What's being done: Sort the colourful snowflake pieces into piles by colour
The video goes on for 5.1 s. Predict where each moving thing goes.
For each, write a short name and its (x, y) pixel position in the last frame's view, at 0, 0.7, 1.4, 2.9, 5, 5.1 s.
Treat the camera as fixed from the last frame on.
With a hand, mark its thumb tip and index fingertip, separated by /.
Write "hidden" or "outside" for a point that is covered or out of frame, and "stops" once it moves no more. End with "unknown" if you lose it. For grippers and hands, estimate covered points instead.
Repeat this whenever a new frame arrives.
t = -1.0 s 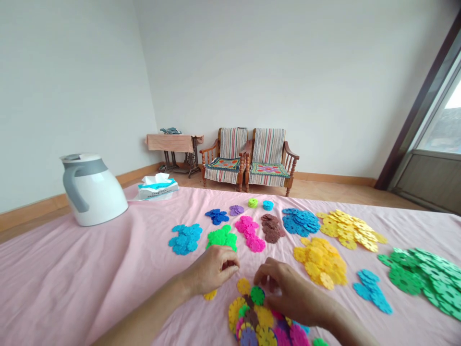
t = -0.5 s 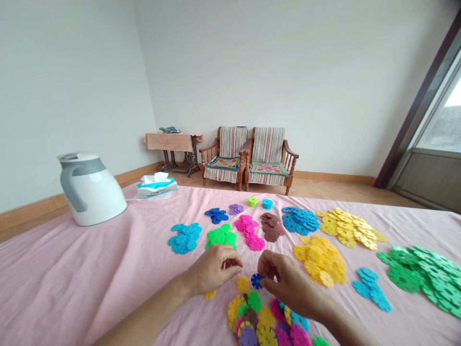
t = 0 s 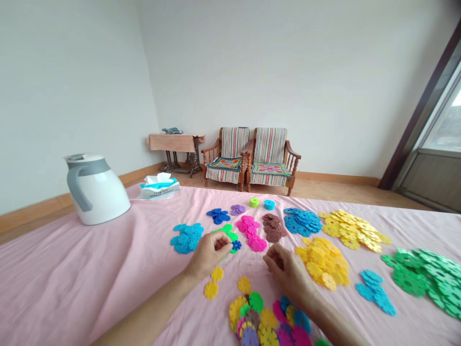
dark blue snowflake piece: (236, 245) (215, 215) hidden hidden hidden hidden
small yellow snowflake piece: (218, 275) (218, 275) (218, 273) (245, 274) hidden hidden
left hand: (232, 247)/(231, 250) (214, 216)/(213, 217) (213, 279)/(220, 274) (244, 271)/(238, 272) (226, 256)/(226, 260) (226, 256)/(227, 260)
right hand: (266, 258)/(268, 265) (268, 259)/(267, 266) (268, 259)/(267, 266) (253, 270)/(253, 277) (291, 252)/(289, 259) (275, 268)/(270, 269)

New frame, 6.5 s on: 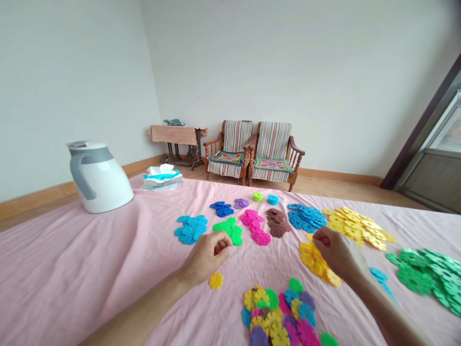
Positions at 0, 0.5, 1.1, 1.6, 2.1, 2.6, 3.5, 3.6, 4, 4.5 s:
small yellow snowflake piece: (260, 295) (260, 295) (260, 295) (266, 278) (268, 264) stops
right hand: (315, 241)/(313, 243) (300, 250)/(295, 251) (275, 303)/(264, 297) (277, 279)/(275, 281) (274, 267)/(271, 267) stops

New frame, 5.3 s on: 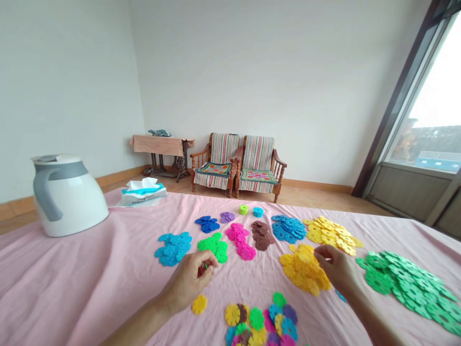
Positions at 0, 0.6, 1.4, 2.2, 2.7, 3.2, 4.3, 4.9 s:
left hand: (210, 269)/(216, 271) (212, 268)/(216, 271) (213, 272)/(218, 276) (225, 296)/(230, 294) (233, 342)/(241, 314) (227, 337)/(243, 318) (239, 332)/(249, 320) (235, 328)/(254, 328)
right hand: (315, 253)/(316, 257) (258, 289)/(268, 308) (258, 287)/(268, 307) (259, 288)/(268, 308) (258, 287)/(267, 307) stops

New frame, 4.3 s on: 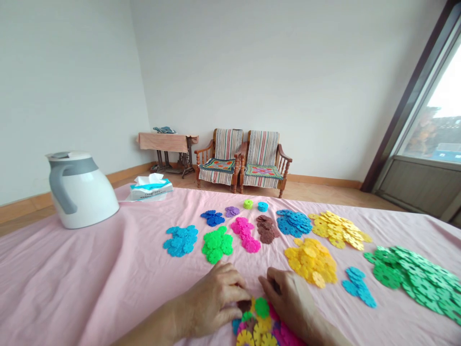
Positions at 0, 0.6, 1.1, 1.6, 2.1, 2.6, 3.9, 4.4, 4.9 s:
brown snowflake piece: (244, 305) (245, 309) (248, 303) (245, 296) (242, 293) (242, 292) (245, 289) (265, 263) (280, 248)
left hand: (244, 318)/(254, 308) (241, 315)/(259, 316) (248, 305)/(253, 310) (241, 294)/(245, 303) (242, 292)/(246, 299) (241, 292)/(246, 294) (243, 292)/(245, 293) (230, 265)/(235, 268) (228, 263)/(233, 266)
right hand: (263, 278)/(273, 296) (262, 277)/(271, 294) (262, 277)/(270, 294) (263, 277)/(271, 295) (262, 278)/(272, 296) (263, 278)/(274, 296) (255, 293)/(251, 298) (268, 265)/(270, 273) (283, 250)/(285, 256)

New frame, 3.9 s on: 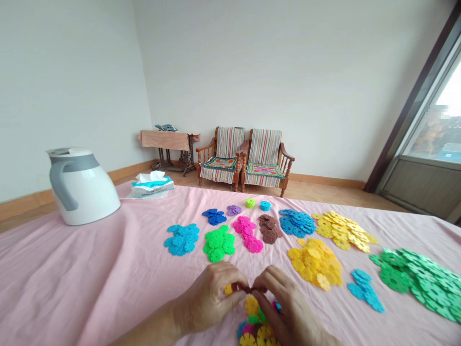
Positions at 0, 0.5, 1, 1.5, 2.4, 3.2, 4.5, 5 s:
brown snowflake piece: (248, 290) (268, 264) (284, 249) (271, 229) hidden hidden hidden hidden
heap of mixed-colour snowflake pieces: (261, 326) (261, 326) (261, 326) (261, 326) (280, 321) (260, 300) (252, 289) (260, 305)
left hand: (246, 294)/(248, 295) (233, 265)/(238, 268) (230, 264)/(236, 267) (231, 271)/(237, 274) outside (246, 318)/(247, 295) (248, 321)/(249, 308) unknown
right hand: (258, 295)/(254, 300) (271, 266)/(274, 274) (287, 251)/(289, 257) (276, 230)/(275, 237) unknown

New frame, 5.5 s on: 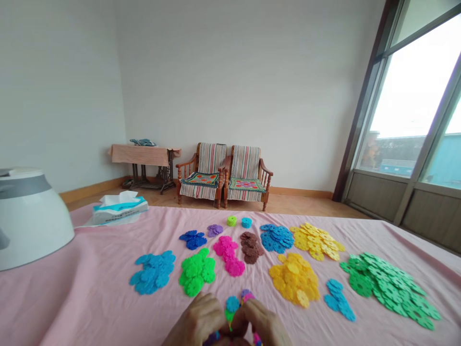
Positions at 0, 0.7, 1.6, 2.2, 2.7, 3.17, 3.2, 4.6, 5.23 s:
brown snowflake piece: hidden (254, 294) (257, 295) (249, 298) (244, 303) (241, 309) (241, 309) (251, 299) (252, 298)
heap of mixed-colour snowflake pieces: (236, 315) (236, 315) (236, 315) (236, 315) (238, 345) (237, 339) stops
left hand: (236, 344)/outside (221, 312)/(224, 321) (219, 315)/(223, 326) (219, 315)/(223, 326) (219, 317)/(222, 327) (220, 317)/(222, 326) (220, 317)/(222, 327) outside/(234, 341) outside/(236, 344)
right hand: (234, 339)/(236, 339) (254, 297)/(255, 304) (262, 297)/(260, 299) (254, 298)/(254, 310) (250, 303)/(248, 310) (248, 306)/(247, 317) (248, 306)/(247, 317) (255, 301)/(254, 307) (256, 302)/(254, 309)

